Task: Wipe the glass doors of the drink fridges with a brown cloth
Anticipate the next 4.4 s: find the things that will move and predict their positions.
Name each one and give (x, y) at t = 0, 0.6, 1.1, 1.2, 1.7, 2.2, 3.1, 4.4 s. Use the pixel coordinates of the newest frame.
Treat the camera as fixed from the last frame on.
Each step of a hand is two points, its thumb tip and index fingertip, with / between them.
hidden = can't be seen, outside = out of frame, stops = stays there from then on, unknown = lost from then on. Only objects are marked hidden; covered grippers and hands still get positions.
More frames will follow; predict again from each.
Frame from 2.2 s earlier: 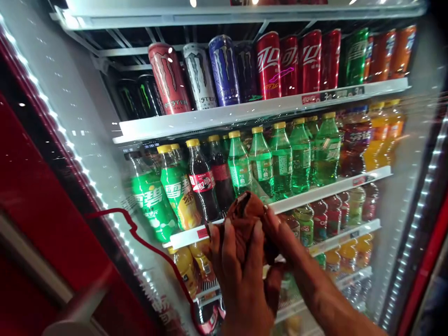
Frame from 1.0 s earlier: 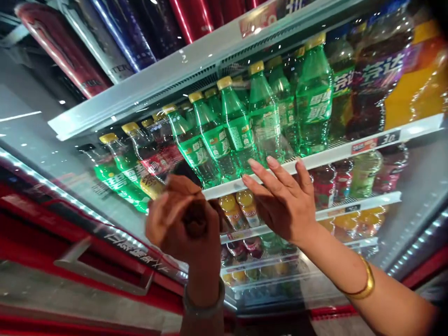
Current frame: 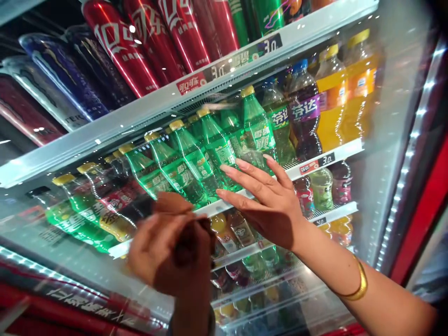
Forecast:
brown cloth: (163, 222) (194, 184) (222, 166) (286, 179) (299, 177) (318, 158) (367, 116) outside
right hand: (240, 197)/(220, 192) (276, 168)/(265, 151) (292, 170)/(294, 139) (298, 167)/(300, 134) (309, 156)/(312, 120) (316, 154)/(326, 116) (360, 115)/(431, 43) (432, 83)/outside

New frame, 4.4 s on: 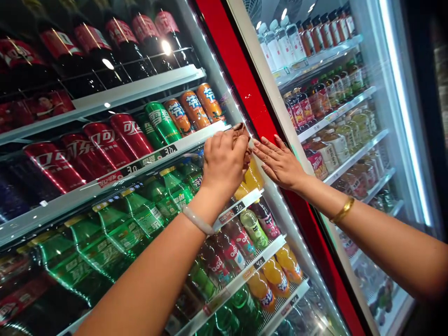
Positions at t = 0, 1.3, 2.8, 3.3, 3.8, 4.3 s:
brown cloth: (239, 138) (283, 187) (285, 229) (270, 227) (251, 244) (247, 243)
left hand: (244, 162)/(250, 146) (285, 200)/(290, 189) (291, 243)/(293, 233) (280, 245)/(280, 232) (258, 263)/(259, 251) (251, 263)/(253, 251)
right hand: (262, 165)/(253, 147) (284, 179)/(278, 162) (287, 205)/(287, 187) (280, 214)/(280, 193) (262, 228)/(261, 206) (259, 241)/(253, 218)

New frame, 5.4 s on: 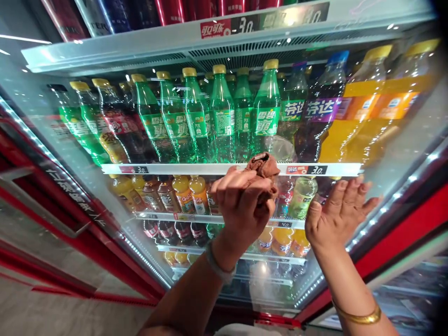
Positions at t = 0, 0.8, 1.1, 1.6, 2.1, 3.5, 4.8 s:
brown cloth: (262, 174) (267, 195) (301, 212) (277, 206) (258, 207) (200, 190) (180, 198)
left hand: (269, 200)/(276, 192) (273, 211)/(279, 205) (294, 225)/(304, 221) (271, 224)/(277, 216) (246, 222)/(254, 216) (198, 211)/(199, 207) (164, 234)/(166, 204)
right hand: (311, 204)/(342, 184) (311, 205)/(342, 185) (308, 203)/(342, 182) (293, 199)/(308, 183) unknown

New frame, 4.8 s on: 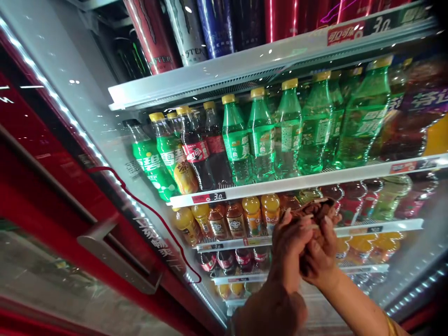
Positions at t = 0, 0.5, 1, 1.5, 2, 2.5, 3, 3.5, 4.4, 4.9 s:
brown cloth: (316, 218) (289, 218) (272, 218) (235, 227) (204, 234) (188, 251) (214, 261) (231, 263) (274, 277) (301, 273)
left hand: (319, 268)/(311, 229) (232, 249)/(223, 224) (236, 251)/(231, 226) (217, 262)/(210, 232) (186, 269)/(174, 244) (183, 293)/(170, 261) (213, 285)/(199, 259) (228, 283)/(216, 263) (259, 280)/(247, 260) (270, 288)/(260, 264)
right hand: (293, 258)/(301, 250) (273, 229)/(276, 215) (263, 224)/(262, 218) unknown

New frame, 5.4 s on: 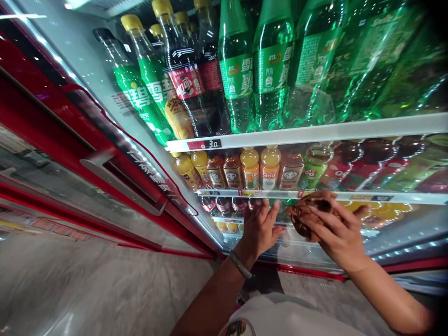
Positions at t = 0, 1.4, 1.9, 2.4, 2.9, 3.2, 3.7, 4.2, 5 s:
brown cloth: (310, 214) (357, 227) (418, 225) outside outside outside outside outside outside
left hand: (282, 225)/(275, 203) (329, 239)/(328, 214) (377, 248)/(375, 219) (414, 246)/(418, 217) outside outside outside outside outside
right hand: (312, 220)/(300, 218) (363, 229)/(349, 228) (410, 230)/(404, 225) (437, 232)/(439, 227) outside outside outside outside outside

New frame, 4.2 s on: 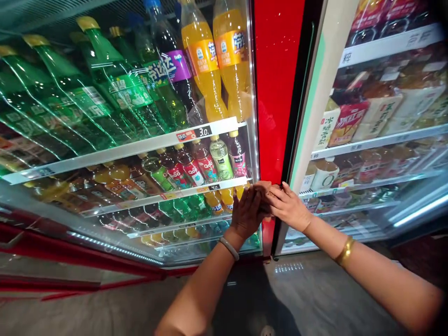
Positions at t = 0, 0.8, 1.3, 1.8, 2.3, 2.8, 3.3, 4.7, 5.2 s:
brown cloth: (264, 197) (288, 205) (293, 182) (294, 184) (268, 187) (266, 201) (247, 202) (228, 220) (229, 228)
left hand: (266, 209)/(258, 190) (288, 207)/(277, 187) (293, 198)/(281, 176) (299, 209)/(283, 179) (269, 208)/(259, 188) (261, 213)/(257, 197) (238, 219)/(238, 200) (231, 220)/(218, 206) (230, 222)/(219, 209)
right hand: (270, 202)/(258, 202) (294, 205)/(282, 203) (298, 190)/(289, 189) (298, 192)/(287, 191) (274, 197)/(263, 197) (270, 212)/(261, 215) (245, 213)/(233, 212) (224, 216)/(212, 221) (220, 224)/(213, 227)

